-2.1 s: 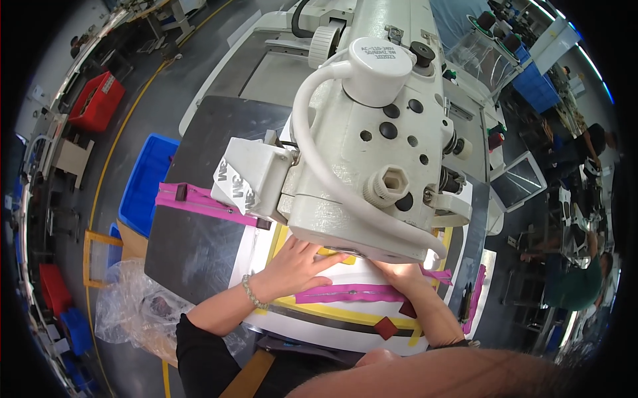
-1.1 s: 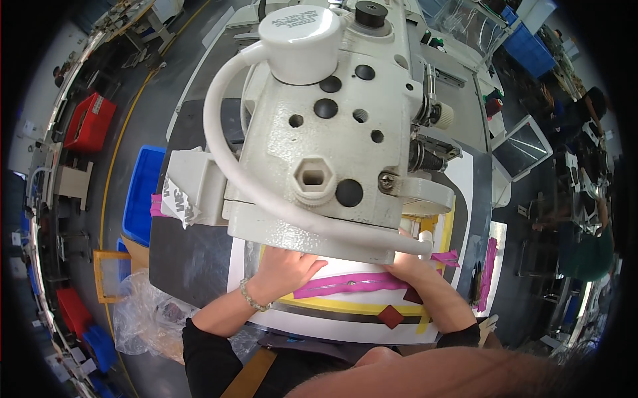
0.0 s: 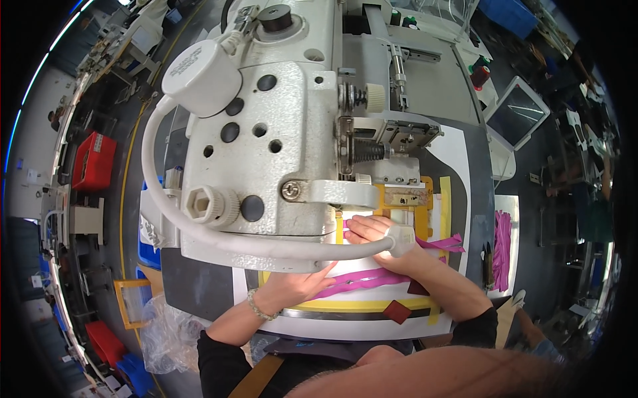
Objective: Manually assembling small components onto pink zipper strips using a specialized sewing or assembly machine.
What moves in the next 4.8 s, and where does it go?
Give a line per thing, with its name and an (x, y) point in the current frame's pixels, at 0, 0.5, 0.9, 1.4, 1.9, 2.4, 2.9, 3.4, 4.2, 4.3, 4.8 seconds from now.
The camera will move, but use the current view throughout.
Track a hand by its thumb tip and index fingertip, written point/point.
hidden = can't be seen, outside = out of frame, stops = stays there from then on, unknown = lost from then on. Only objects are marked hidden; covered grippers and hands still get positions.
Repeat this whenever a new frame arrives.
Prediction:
pink zipper strip: (421, 243) (432, 245) (432, 246) (435, 245) (436, 246) (430, 244) (420, 241) (382, 239) (387, 252) (387, 253) (391, 255)
left hand: (331, 278)/(333, 255) (334, 283)/(337, 256) (337, 283)/(339, 256) (338, 283)/(341, 257) (329, 276)/(336, 258) (290, 249)/(288, 243) (304, 247)/(303, 242) (308, 247)/(308, 244) (313, 254)/(310, 252) (311, 253)/(308, 251) (308, 253)/(304, 253)
right hand: (364, 246)/(348, 233) (363, 244)/(351, 234) (364, 243)/(354, 230) (367, 241)/(360, 227) (365, 246)/(351, 233) (363, 246)/(353, 229) (372, 240)/(355, 231) (398, 256)/(386, 243) (392, 266)/(387, 258) (390, 267)/(385, 259) (397, 255)/(397, 250)

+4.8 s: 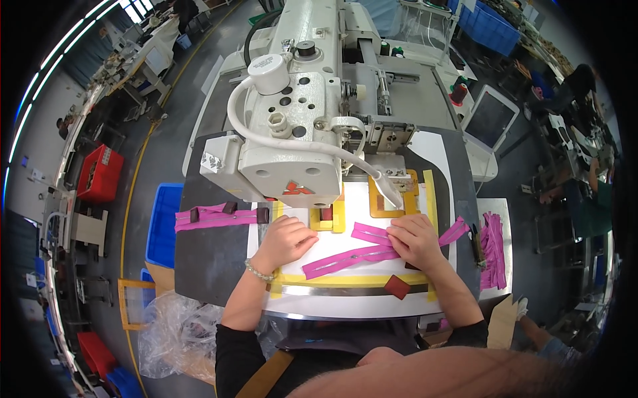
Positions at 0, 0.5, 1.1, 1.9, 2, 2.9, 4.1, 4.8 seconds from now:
pink zipper strip: (387, 237) (386, 236) (407, 236) stops
pink zipper strip: (357, 258) (357, 258) (358, 254) (394, 224) (393, 220) (386, 210) (374, 220) (375, 214)
left hand: (314, 238)/(311, 238) (325, 248)/(325, 243) (328, 244)/(336, 230) (323, 238)/(332, 216) (323, 236)/(330, 212) (334, 247)/(339, 234) (333, 254)/(338, 241) (330, 255)/(338, 234)
right hand: (392, 237)/(392, 231) (389, 246)/(390, 236) (357, 280)/(355, 273) (386, 220)/(392, 224) (383, 214)/(390, 217) (374, 199)/(381, 209) (373, 221)/(368, 205) (364, 210)/(370, 216)

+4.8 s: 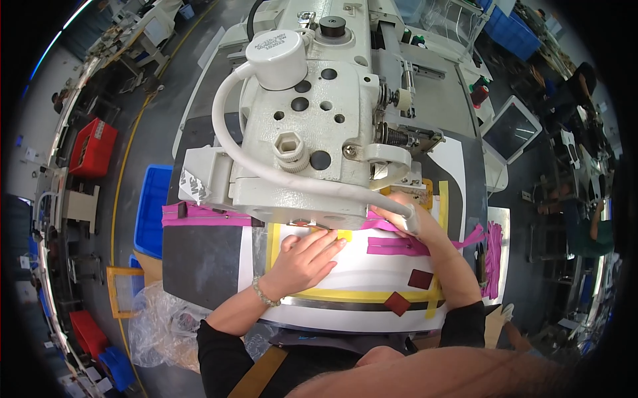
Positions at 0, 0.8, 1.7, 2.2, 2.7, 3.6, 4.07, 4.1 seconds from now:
pink zipper strip: (384, 224) (385, 222) (367, 222) (366, 228) (439, 245) stops
right hand: (372, 217)/(377, 223) (373, 209)/(378, 220) (364, 217)/(372, 210) (379, 238)/(366, 228) (381, 241)/(369, 232) (376, 240)/(364, 224) (350, 243)/(342, 234) (350, 243)/(342, 233)

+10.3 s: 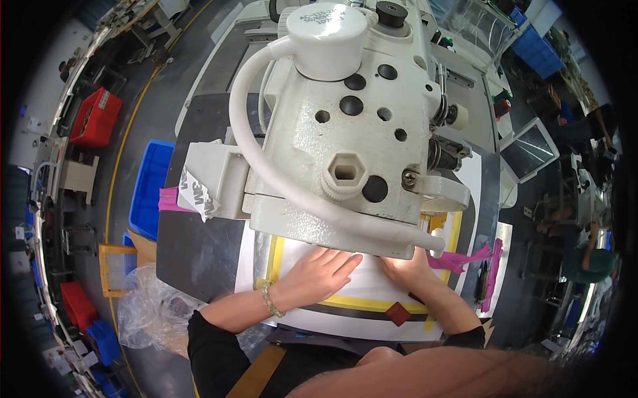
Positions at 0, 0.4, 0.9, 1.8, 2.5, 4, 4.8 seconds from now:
pink zipper strip: (444, 259) (450, 259) (413, 239) (423, 245) (442, 259) (420, 243) (421, 245)
left hand: (347, 280)/(357, 256) (348, 280)/(354, 259) (350, 277)/(350, 264) (349, 274)/(347, 262) (351, 273)/(349, 262) (329, 242)/(338, 225) (332, 246)/(340, 226)
right hand: (381, 248)/(372, 235) (404, 239)/(398, 230) (408, 232)/(408, 224) (373, 245)/(359, 237) (384, 238)/(373, 227) (369, 248)/(364, 235) (368, 249)/(364, 237)

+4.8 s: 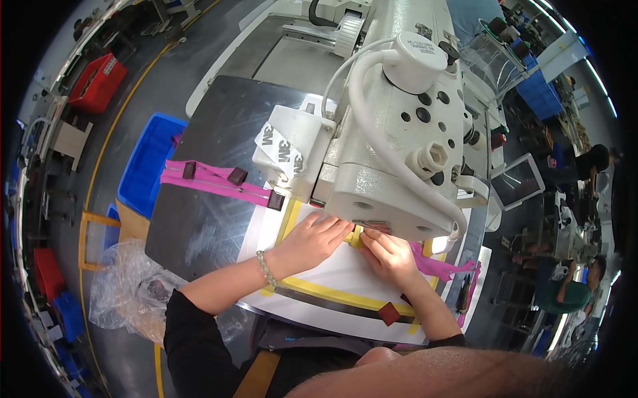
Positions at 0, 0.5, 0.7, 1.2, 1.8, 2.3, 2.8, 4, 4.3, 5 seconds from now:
pink zipper strip: (417, 251) (405, 239) (405, 238) (405, 238) (418, 252) (426, 266) (426, 267) (409, 246) (403, 243) (410, 247)
left hand: (334, 243)/(345, 225) (336, 235)/(348, 225) (338, 236)/(346, 221) (330, 236)/(337, 218) (323, 242)/(334, 225) (322, 238)/(325, 235) (320, 238)/(324, 237) (325, 235)/(341, 223) (325, 236)/(341, 221) (318, 238)/(333, 229)
right hand: (366, 251)/(366, 238) (353, 245)/(356, 222) (352, 242)/(356, 222) (358, 247)/(361, 234) (374, 243)/(375, 233) (378, 253)/(376, 237) (377, 254)/(373, 240) (368, 252)/(364, 239) (365, 258)/(360, 241) (357, 266)/(358, 240)

